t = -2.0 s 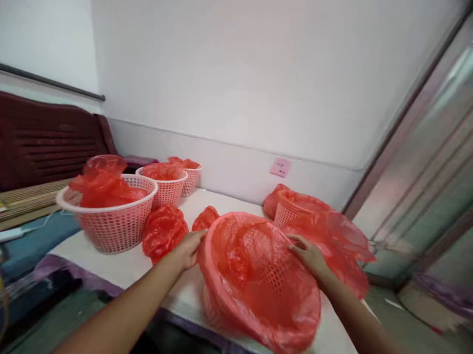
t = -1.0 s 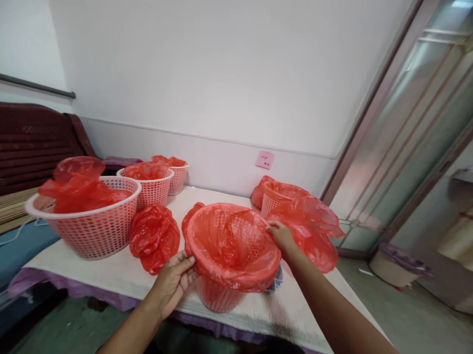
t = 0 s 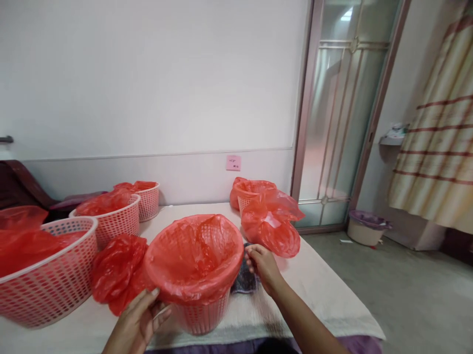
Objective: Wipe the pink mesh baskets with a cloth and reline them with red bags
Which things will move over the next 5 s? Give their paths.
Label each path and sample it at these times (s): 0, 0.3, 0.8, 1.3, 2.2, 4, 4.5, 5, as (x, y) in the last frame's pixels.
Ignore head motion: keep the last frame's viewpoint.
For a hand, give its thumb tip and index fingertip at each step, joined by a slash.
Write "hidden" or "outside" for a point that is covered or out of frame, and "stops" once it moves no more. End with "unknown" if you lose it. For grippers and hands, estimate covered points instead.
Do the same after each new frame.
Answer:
pink mesh basket lined with a red bag: (196, 269) (195, 270) (194, 270) (188, 274) (318, 275) (304, 250) stops
gray cleaning cloth: (245, 277) (245, 277) (245, 277) (245, 277) (245, 277) (245, 277) (238, 262) (240, 257)
left hand: (161, 288)/(160, 284) (138, 276)/(138, 276) (154, 271)/(149, 283) (154, 280)/(155, 267) (284, 260)/(289, 261) unknown
right hand: (246, 249)/(246, 251) (246, 246)/(246, 249) (244, 274)/(242, 272) (259, 329)/(259, 329) (342, 340)/(340, 339) unknown

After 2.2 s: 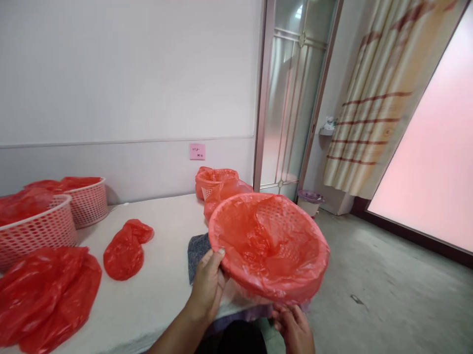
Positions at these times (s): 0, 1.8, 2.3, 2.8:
pink mesh basket lined with a red bag: (266, 251) (258, 230) stops

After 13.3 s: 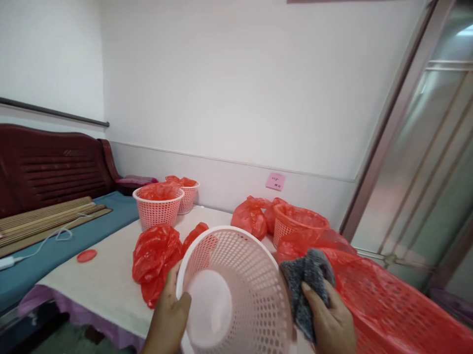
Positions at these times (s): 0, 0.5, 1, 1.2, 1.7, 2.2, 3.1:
pale pink mesh basket: (233, 295) (241, 303) (264, 313) (260, 310) (245, 321) (252, 317) (245, 325)
gray cleaning cloth: (307, 285) (216, 327) (196, 279) (190, 276) (232, 236) (230, 246) (290, 287)
left hand: (189, 288)/(186, 259) (195, 285)/(194, 267) (217, 324)/(215, 297) (206, 329)/(200, 295) (196, 337)/(193, 293) (203, 346)/(198, 297) (197, 339)/(195, 306)
right hand: (302, 284)/(299, 278) (226, 318)/(222, 305) (202, 339)/(186, 294) (192, 313)/(183, 286) (255, 251)/(244, 232) (227, 267)/(218, 239) (295, 286)/(287, 262)

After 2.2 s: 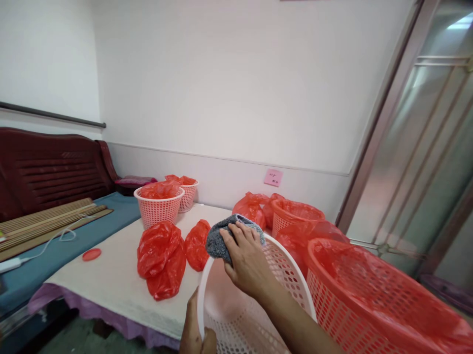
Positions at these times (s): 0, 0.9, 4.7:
pale pink mesh basket: (253, 300) (247, 307) (245, 312)
gray cleaning cloth: (231, 237) (287, 273) (230, 299)
left hand: (209, 327)/(203, 285) (204, 320)/(200, 293) (203, 349)/(199, 339)
right hand: (229, 256)/(220, 231) (291, 271)/(284, 251) (239, 333)/(227, 323)

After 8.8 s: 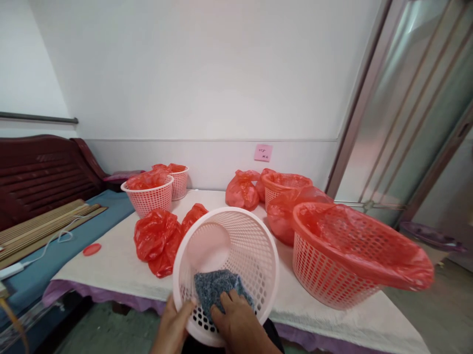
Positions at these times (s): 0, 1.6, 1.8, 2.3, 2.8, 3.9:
pale pink mesh basket: (225, 270) (221, 280) (251, 288) (240, 272) (245, 294) (247, 295)
gray cleaning cloth: (220, 290) hidden (232, 247) (210, 282) (237, 270) (215, 296)
left hand: (189, 283)/(184, 275) (177, 250)/(183, 240) (190, 278)/(192, 262) (194, 306)/(193, 294) (193, 297)/(189, 295) (198, 283)/(195, 283)

